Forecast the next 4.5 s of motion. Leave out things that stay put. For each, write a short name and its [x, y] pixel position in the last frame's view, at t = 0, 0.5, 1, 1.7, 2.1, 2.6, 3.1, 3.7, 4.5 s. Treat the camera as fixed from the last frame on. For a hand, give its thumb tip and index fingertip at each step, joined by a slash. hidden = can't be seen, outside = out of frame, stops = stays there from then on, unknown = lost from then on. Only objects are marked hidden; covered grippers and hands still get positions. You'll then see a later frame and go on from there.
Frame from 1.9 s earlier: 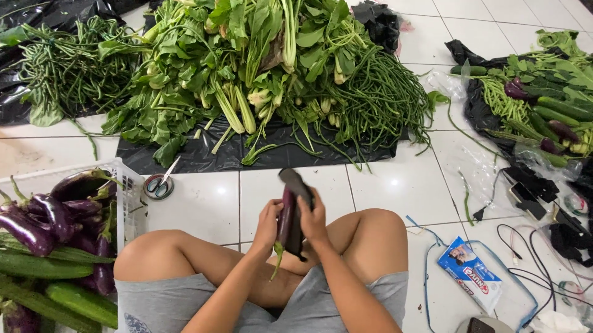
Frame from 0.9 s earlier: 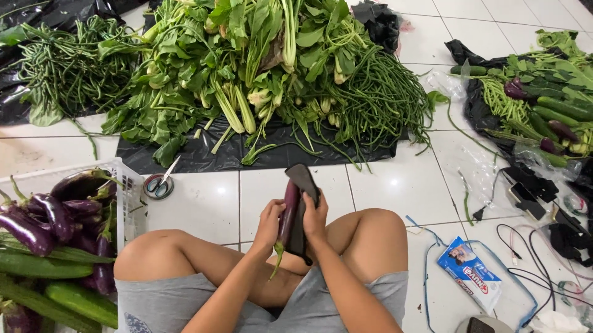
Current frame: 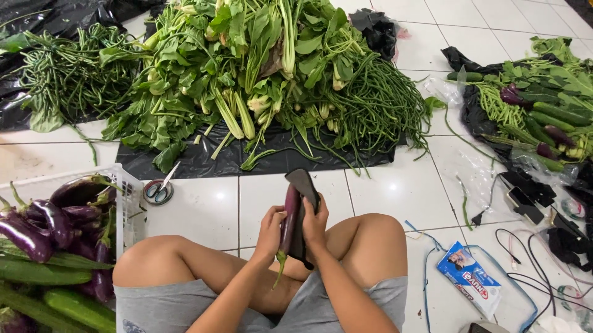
long purple eggplant: [288, 218] [263, 200] [286, 217] [284, 219] [272, 207] [287, 218] [263, 197] [286, 217] [287, 217]
dark grey and green cloth: [301, 209] [267, 220] [297, 206] [293, 208] [275, 216] [297, 205] [263, 223] [297, 203] [296, 204]
left hand: [284, 212]/[290, 211] [252, 202]/[258, 198] [281, 211]/[287, 210] [281, 210]/[286, 211] [262, 205]/[271, 208] [284, 211]/[289, 210] [258, 205]/[266, 207] [283, 210]/[289, 209] [282, 211]/[289, 212]
right hand: [306, 198]/[304, 193] [268, 233]/[265, 219] [303, 197]/[300, 191] [295, 199]/[297, 191] [277, 225]/[277, 210] [300, 197]/[304, 187] [265, 243]/[262, 225] [297, 197]/[300, 189] [299, 197]/[300, 190]

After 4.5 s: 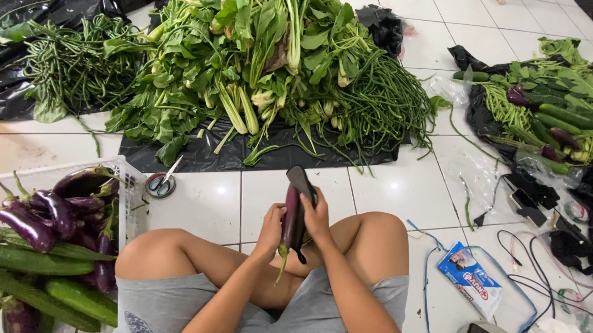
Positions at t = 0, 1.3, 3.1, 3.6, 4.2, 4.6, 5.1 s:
long purple eggplant: [289, 215] [267, 201] [272, 211] [268, 209] [263, 206] [269, 204] [281, 212]
dark grey and green cloth: [299, 202] [272, 216] [280, 214] [276, 215] [280, 202] [273, 204] [293, 189]
left hand: [285, 208]/[291, 209] [254, 200]/[265, 200] [273, 205]/[272, 209] [271, 199]/[267, 206] [257, 191]/[262, 200] [259, 202]/[269, 210] [273, 201]/[280, 206]
right hand: [302, 194]/[303, 187] [273, 224]/[272, 212] [409, 165]/[426, 154] [288, 191]/[287, 181] [281, 205]/[286, 186] [273, 216]/[274, 196] [297, 193]/[298, 179]

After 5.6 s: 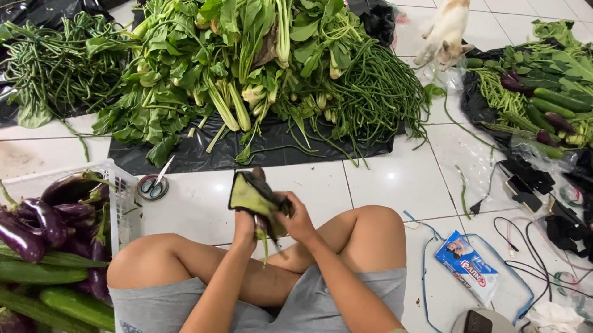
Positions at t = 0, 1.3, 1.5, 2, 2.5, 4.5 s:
long purple eggplant: [259, 202] [256, 210] [255, 204] [273, 210] [255, 200] [238, 188]
dark grey and green cloth: [257, 197] [264, 202] [254, 206] [278, 184] [374, 183] [259, 245]
left hand: [260, 200]/[270, 205] [245, 197]/[253, 202] [243, 195]/[253, 197] [265, 198]/[273, 201] [245, 194]/[254, 202] [222, 184]/[236, 193]
right hand: [272, 213]/[275, 191] [273, 222]/[270, 197] [268, 229]/[261, 211] [288, 195]/[281, 172] [392, 188]/[388, 184] [277, 227]/[263, 224]

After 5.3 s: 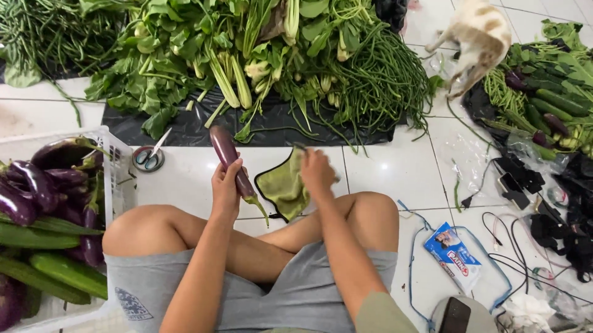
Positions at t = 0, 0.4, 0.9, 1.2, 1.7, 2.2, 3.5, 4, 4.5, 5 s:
long purple eggplant: [233, 162] [232, 164] [245, 167] [255, 169] [252, 171] [267, 185] [252, 168] [262, 189] [263, 190] [249, 168]
dark grey and green cloth: [284, 185] [287, 180] [294, 175] [291, 181] [263, 188] [284, 173] [248, 192] [275, 178] [274, 170] [243, 197]
left hand: [241, 159]/[238, 162] [241, 162]/[239, 164] [243, 160]/[249, 164] [247, 164]/[258, 172] [244, 171]/[253, 176] [261, 175]/[268, 180] [260, 181]/[268, 180] [256, 181]/[264, 185] [259, 181]/[264, 188] [250, 185]/[256, 194]
right hand: [303, 157]/[306, 154] [265, 201]/[278, 179] [313, 161]/[305, 158] [303, 168]/[304, 161] [265, 193]/[263, 172] [282, 170]/[281, 159] [263, 206]/[255, 194] [276, 185]/[276, 173] [282, 179]/[278, 165] [260, 214]/[251, 201]

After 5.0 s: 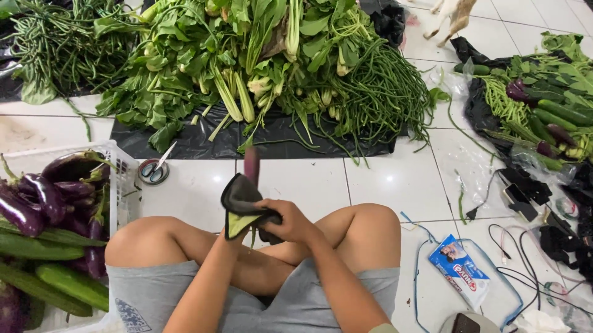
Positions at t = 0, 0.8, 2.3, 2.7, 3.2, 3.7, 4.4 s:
long purple eggplant: [252, 179] [257, 180] [263, 187] [266, 192] [256, 182] [271, 198] [276, 200]
dark grey and green cloth: [246, 207] [252, 197] [265, 194] [274, 192] [246, 204] [285, 180] [293, 177]
left hand: [254, 196]/[260, 205] [256, 191]/[265, 194] [258, 193]/[268, 194] [264, 186]/[270, 195] [261, 184]/[264, 197] [268, 185]/[273, 195] [272, 191]/[279, 194]
right hand: [263, 223]/[254, 210] [265, 214]/[263, 202] [275, 205]/[271, 192] [279, 196]/[276, 184] [264, 219]/[256, 203] [288, 183]/[286, 173] [297, 180]/[294, 169]

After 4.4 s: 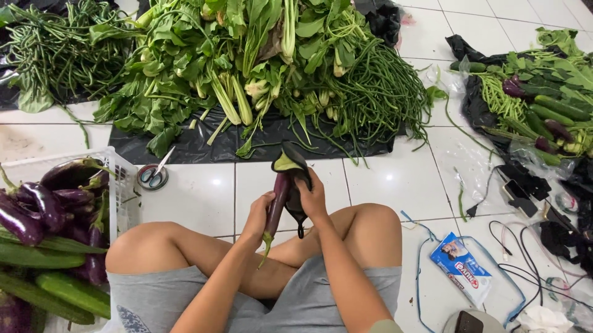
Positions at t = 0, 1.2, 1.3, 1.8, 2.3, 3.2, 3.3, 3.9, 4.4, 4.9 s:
long purple eggplant: [277, 201] [259, 184] [258, 182] [275, 199] [264, 184] [269, 199] [277, 201] [258, 182] [271, 201] [269, 189]
dark grey and green cloth: [294, 178] [258, 200] [257, 202] [290, 177] [265, 192] [280, 182] [296, 176] [256, 206] [289, 183] [273, 196]
left hand: [273, 192]/[280, 194] [260, 195]/[267, 193] [259, 195]/[265, 192] [268, 191]/[278, 192] [256, 192]/[265, 195] [256, 186]/[272, 204] [271, 190]/[282, 192] [263, 190]/[270, 200] [267, 189]/[276, 193] [260, 194]/[269, 195]
right hand: [298, 180]/[294, 169] [271, 216]/[266, 204] [268, 218]/[263, 206] [295, 183]/[290, 177] [279, 195]/[276, 194] [291, 193]/[286, 182] [302, 184]/[297, 173] [272, 215]/[265, 203] [297, 188]/[294, 176] [283, 201]/[278, 187]

